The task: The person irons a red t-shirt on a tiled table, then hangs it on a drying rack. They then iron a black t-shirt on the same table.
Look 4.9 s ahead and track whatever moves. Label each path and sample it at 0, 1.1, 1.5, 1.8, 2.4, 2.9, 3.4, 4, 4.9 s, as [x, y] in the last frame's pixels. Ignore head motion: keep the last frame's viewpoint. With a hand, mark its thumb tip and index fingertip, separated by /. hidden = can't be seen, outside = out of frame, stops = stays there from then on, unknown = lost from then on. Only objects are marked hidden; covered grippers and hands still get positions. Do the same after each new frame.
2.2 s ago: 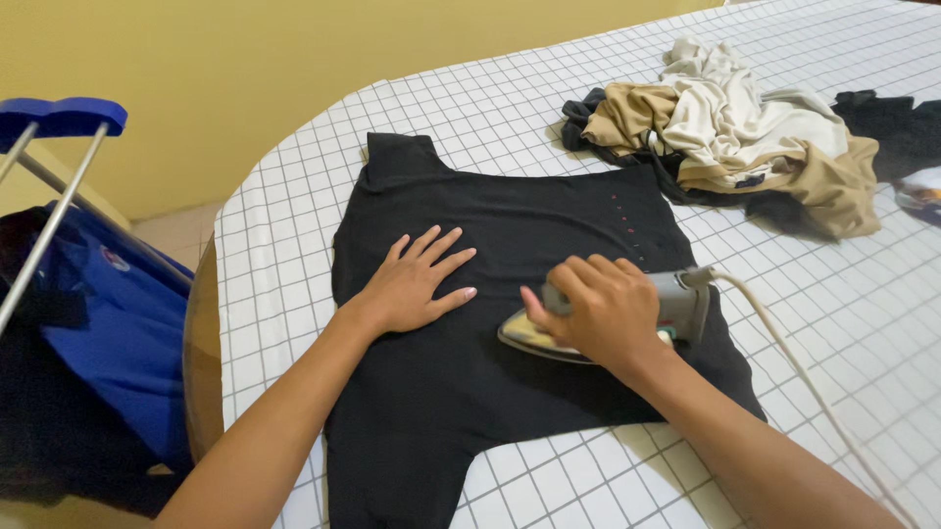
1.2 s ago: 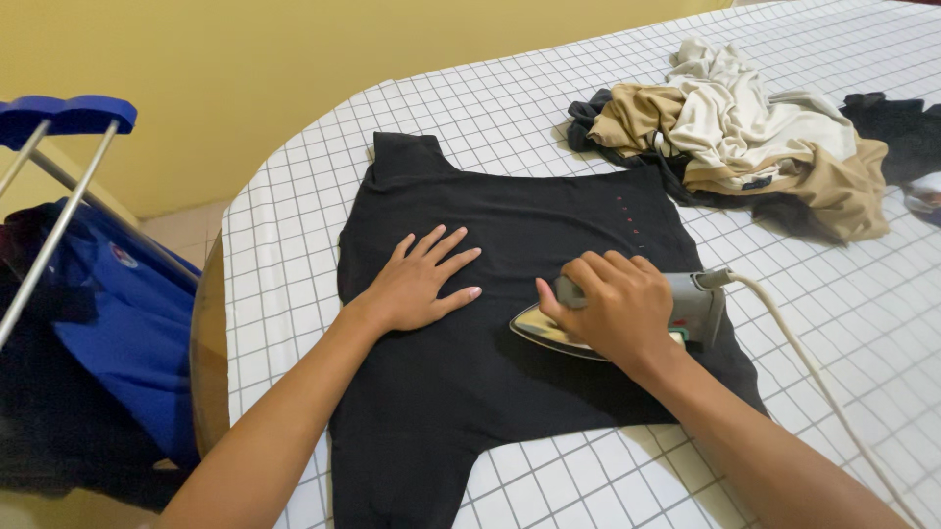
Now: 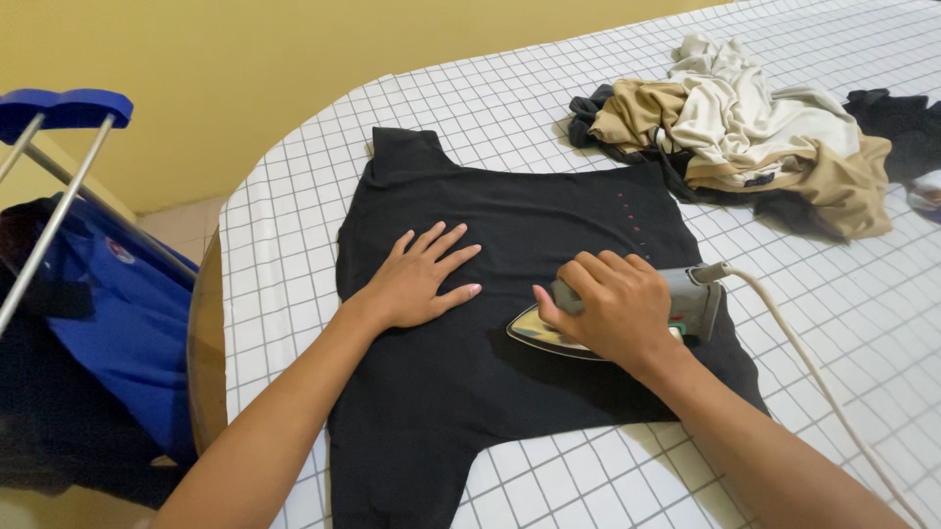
grey and chrome clothes iron: [615, 316] [594, 298] [579, 278] [577, 275] [582, 293] [572, 288] [568, 287] [561, 299] [550, 277]
left hand: [476, 293]/[475, 248] [443, 256]/[431, 218] stops
right hand: [540, 290]/[571, 289] [508, 284]/[553, 278] [503, 254]/[549, 256] [505, 243]/[532, 237] [509, 286]/[539, 279] [503, 274]/[535, 264] [498, 268]/[528, 260] [502, 298]/[523, 287] [477, 248]/[509, 227]

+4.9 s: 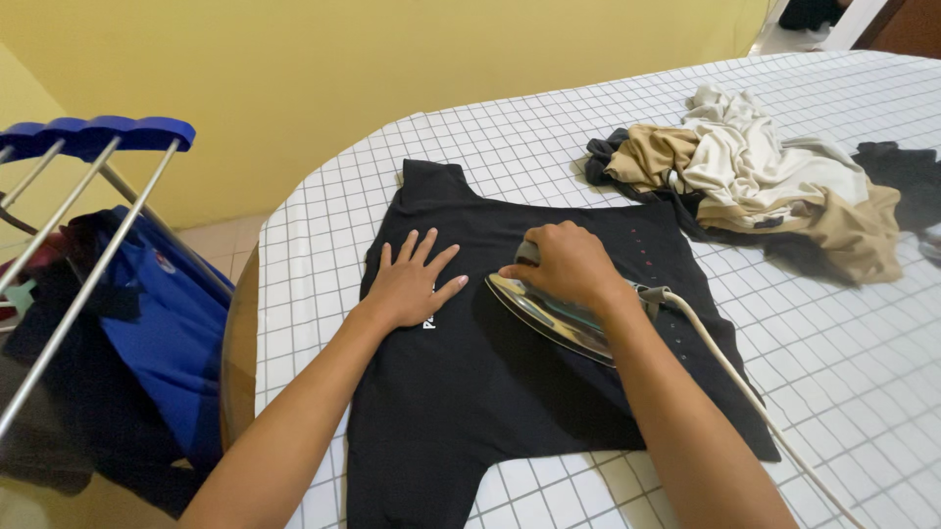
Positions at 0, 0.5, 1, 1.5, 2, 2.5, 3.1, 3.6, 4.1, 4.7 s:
grey and chrome clothes iron: [570, 309] [563, 308] [567, 290] [565, 284] [561, 291] [558, 293] [559, 276] [555, 289] [555, 290] [557, 271]
right hand: [502, 277]/[533, 260] [506, 261]/[529, 276] [515, 231]/[532, 242] [520, 219]/[537, 222] [510, 243]/[524, 251] [505, 242]/[528, 262] [510, 213]/[530, 236] [496, 229]/[519, 255] [493, 231]/[520, 257] [509, 196]/[523, 211]

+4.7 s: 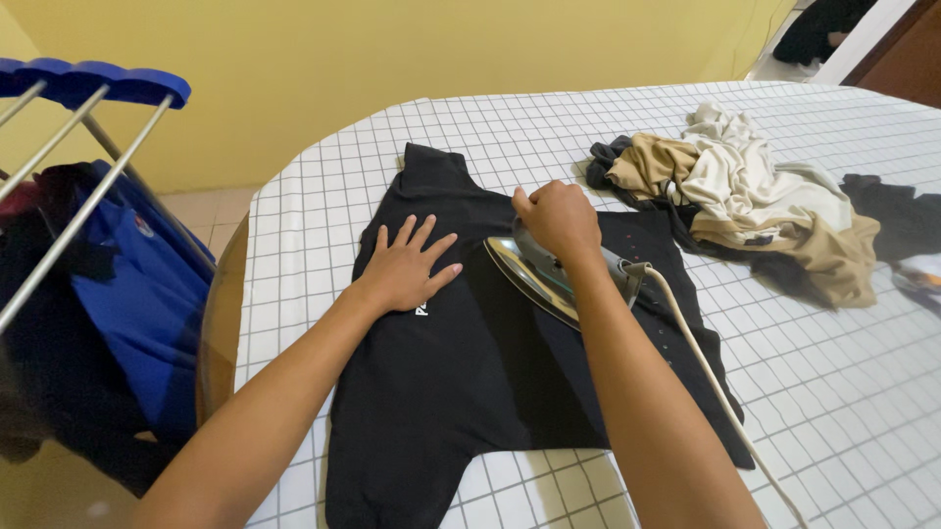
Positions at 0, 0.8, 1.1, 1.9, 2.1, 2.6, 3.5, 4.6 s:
grey and chrome clothes iron: [556, 273] [555, 295] [554, 290] [548, 292] [547, 293] [548, 277] [540, 294] [535, 328]
left hand: [458, 270]/[453, 234] [450, 264]/[452, 234] [452, 265]/[455, 235] [447, 266]/[448, 236] [446, 262]/[444, 231] stops
right hand: [515, 193]/[527, 209] [498, 248]/[527, 269] [505, 241]/[523, 261] [498, 237]/[516, 260] [499, 237]/[517, 259] [508, 205]/[526, 206] [492, 243]/[508, 257] [479, 316]/[492, 308]

